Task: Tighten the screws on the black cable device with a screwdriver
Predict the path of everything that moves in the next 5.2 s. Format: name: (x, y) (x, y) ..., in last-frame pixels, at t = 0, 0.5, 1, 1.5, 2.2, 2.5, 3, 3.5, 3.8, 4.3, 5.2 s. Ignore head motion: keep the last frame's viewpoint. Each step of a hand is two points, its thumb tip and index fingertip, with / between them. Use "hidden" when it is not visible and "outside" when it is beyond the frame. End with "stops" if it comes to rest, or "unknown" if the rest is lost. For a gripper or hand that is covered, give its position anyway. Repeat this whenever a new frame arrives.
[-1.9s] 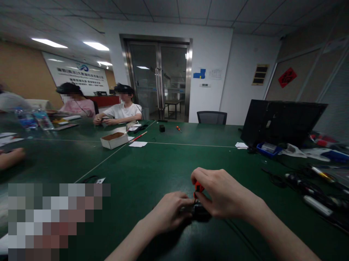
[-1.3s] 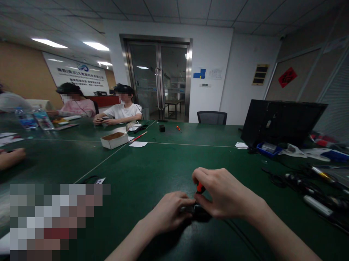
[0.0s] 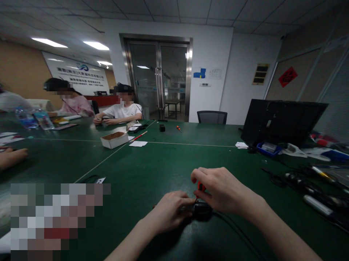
right hand: (197, 192)/(194, 186) (194, 194)/(193, 193) (191, 189)/(190, 184) (195, 193)/(186, 184) (191, 194)/(188, 190) (191, 192)/(182, 181) (192, 194)/(191, 186) (192, 183)/(195, 183) (191, 193)/(188, 182) (192, 198)/(192, 196) (195, 194)/(185, 183)

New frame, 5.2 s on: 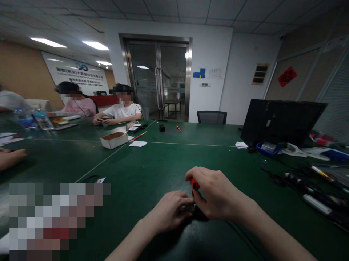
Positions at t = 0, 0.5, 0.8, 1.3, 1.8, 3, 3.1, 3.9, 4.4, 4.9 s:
left hand: (188, 216)/(194, 213) (188, 217)/(196, 209) (188, 216)/(194, 213) (188, 216)/(195, 212) (189, 216)/(195, 210) (194, 211)/(194, 208) (193, 211)/(194, 208) (192, 212)/(194, 204) (192, 209)/(193, 204) (191, 210)/(192, 205)
right hand: (195, 194)/(185, 184) (186, 187)/(188, 188) (187, 193)/(192, 187) (197, 197)/(192, 195) (190, 186)/(191, 185) (191, 189)/(198, 183) (191, 189)/(197, 183) (197, 189)/(194, 182) (197, 191)/(192, 182) (195, 187)/(195, 183)

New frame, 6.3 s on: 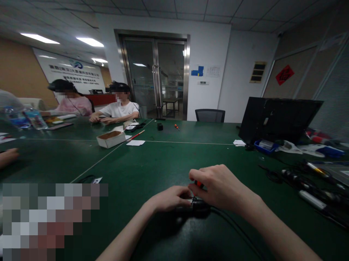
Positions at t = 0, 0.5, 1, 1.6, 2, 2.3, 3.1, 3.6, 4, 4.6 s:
right hand: (191, 185)/(195, 185) (190, 184)/(195, 182) (195, 190)/(188, 180) (196, 191)/(190, 181) (194, 186)/(192, 181) (191, 182)/(194, 180) (192, 188)/(191, 179) (193, 183)/(192, 177) (194, 181)/(194, 177) (196, 189)/(191, 182)

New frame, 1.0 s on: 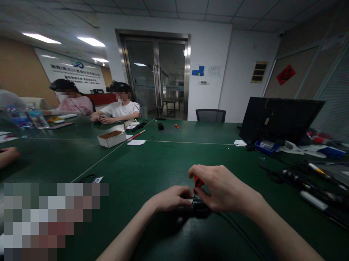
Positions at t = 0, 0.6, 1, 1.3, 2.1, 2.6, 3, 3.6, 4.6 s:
right hand: (196, 190)/(189, 180) (197, 191)/(191, 181) (195, 186)/(193, 181) (192, 181)/(195, 180) (193, 188)/(192, 179) (194, 183)/(193, 177) (194, 181)/(194, 177) (197, 189)/(192, 181) (192, 183)/(195, 181)

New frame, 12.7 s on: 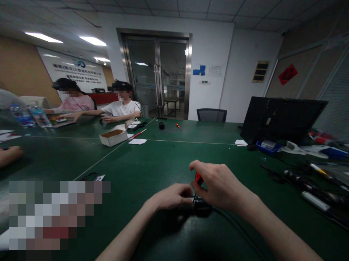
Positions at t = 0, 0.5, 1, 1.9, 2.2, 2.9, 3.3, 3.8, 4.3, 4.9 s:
orange and black screwdriver: (198, 179) (198, 172) (194, 170) (198, 173) (198, 173) (199, 171) (203, 168) (199, 189) (196, 193) (202, 168)
right hand: (193, 183)/(189, 173) (194, 175)/(192, 163) (198, 171)/(189, 160) (195, 182)/(190, 169) (194, 175)/(192, 167) (195, 173)/(192, 165) (200, 168)/(198, 165) (196, 195)/(192, 197) (194, 197)/(193, 201) (199, 176)/(195, 172)

